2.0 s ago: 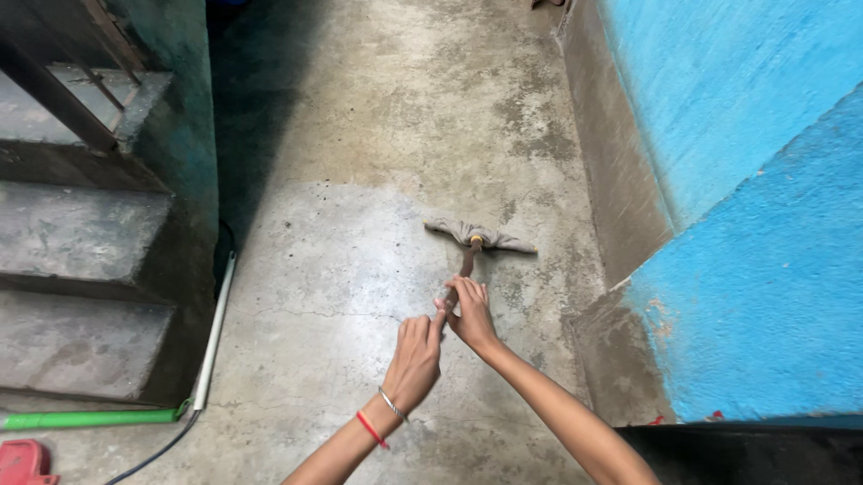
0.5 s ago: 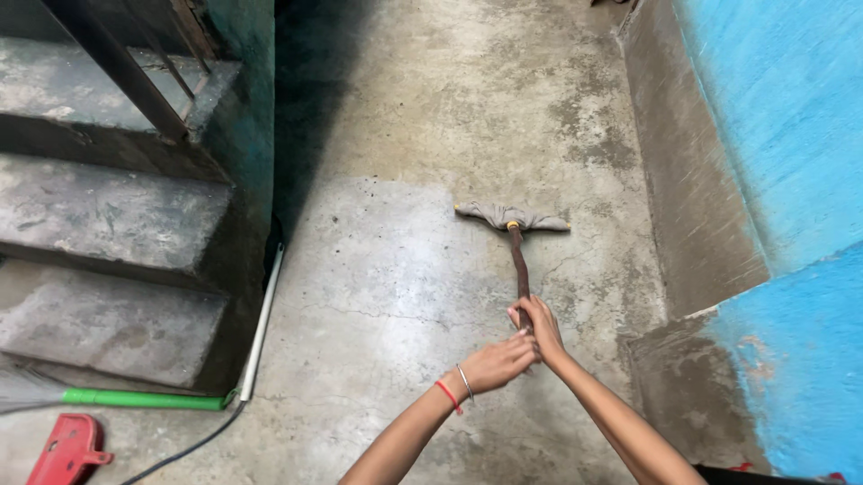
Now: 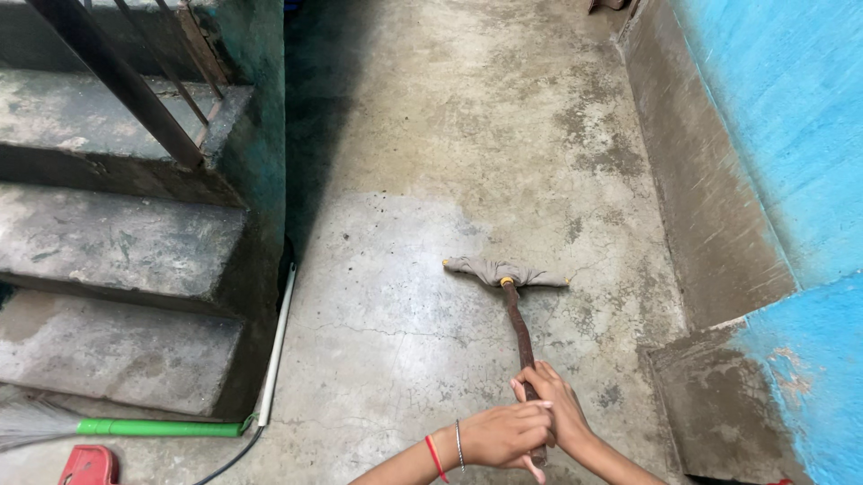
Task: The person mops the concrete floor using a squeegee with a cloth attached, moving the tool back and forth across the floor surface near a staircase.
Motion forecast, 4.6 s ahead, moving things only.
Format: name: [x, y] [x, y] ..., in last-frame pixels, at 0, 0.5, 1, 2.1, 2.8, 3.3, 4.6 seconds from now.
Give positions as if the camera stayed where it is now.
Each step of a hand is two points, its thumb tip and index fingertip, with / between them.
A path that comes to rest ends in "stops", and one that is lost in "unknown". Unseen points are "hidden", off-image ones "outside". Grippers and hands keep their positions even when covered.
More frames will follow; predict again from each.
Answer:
cloth-wrapped squeegee with wooden handle: [515, 310] [513, 237] [499, 232] [473, 205] [463, 236] [418, 276] [420, 221]
left hand: outside/[548, 445] [532, 341]/[534, 329] [508, 311]/[515, 302] [487, 296]/[490, 290] [473, 320]/[478, 309] [427, 393]/[435, 364] [429, 303]/[438, 274]
right hand: [513, 384]/[523, 380] [517, 303]/[519, 296] [500, 285]/[498, 275] [480, 267]/[475, 259] [466, 294]/[464, 283] [412, 340]/[424, 334] [428, 270]/[428, 263]

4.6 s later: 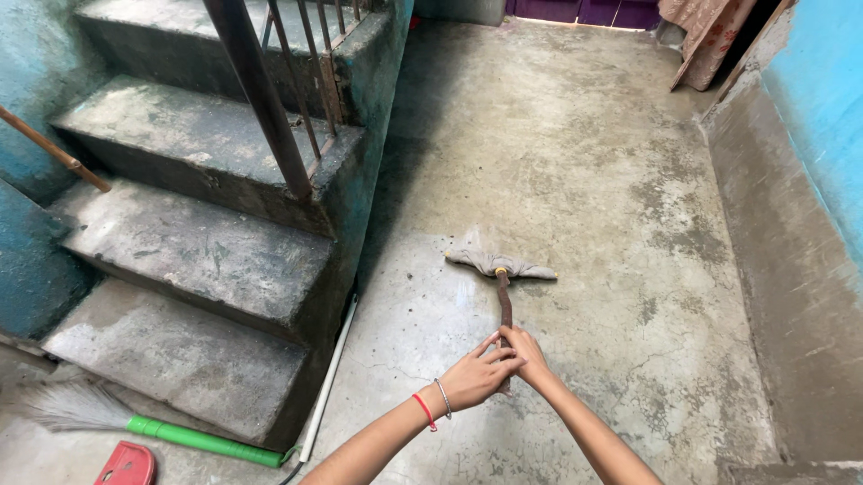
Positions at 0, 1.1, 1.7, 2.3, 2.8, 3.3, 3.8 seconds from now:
cloth-wrapped squeegee with wooden handle: [503, 295] [476, 275] [475, 261] [443, 331] [447, 322] [441, 255] [436, 256]
left hand: [507, 390]/[522, 360] [487, 370]/[494, 350] [490, 333]/[490, 313] [463, 439]/[465, 406] [471, 442]/[477, 421] [457, 331]/[456, 309] [448, 328]/[450, 305]
right hand: [500, 345]/[501, 338] [484, 339]/[478, 329] [481, 312]/[477, 301] [463, 403]/[452, 386] [461, 402]/[456, 387] [452, 308]/[448, 299] [442, 306]/[441, 297]

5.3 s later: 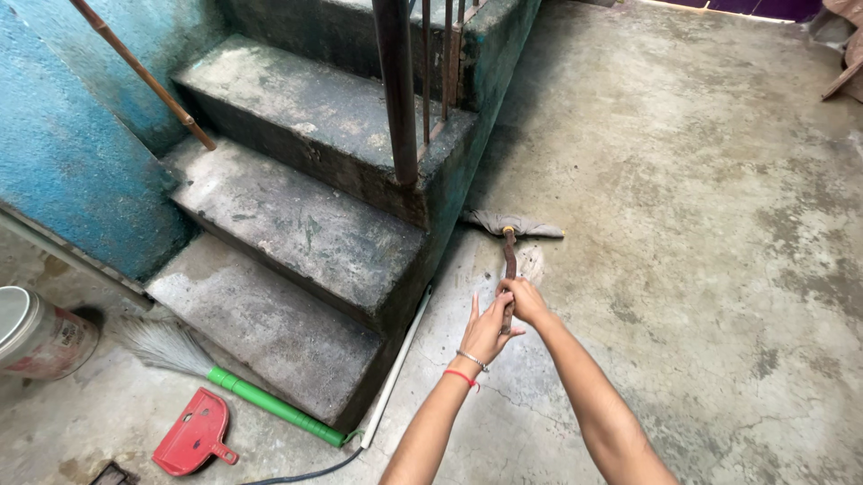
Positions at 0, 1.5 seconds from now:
cloth-wrapped squeegee with wooden handle: [510, 252] [506, 300]
left hand: [524, 332]/[510, 295] [500, 408]/[497, 372]
right hand: [502, 296]/[501, 290] [493, 372]/[491, 361]

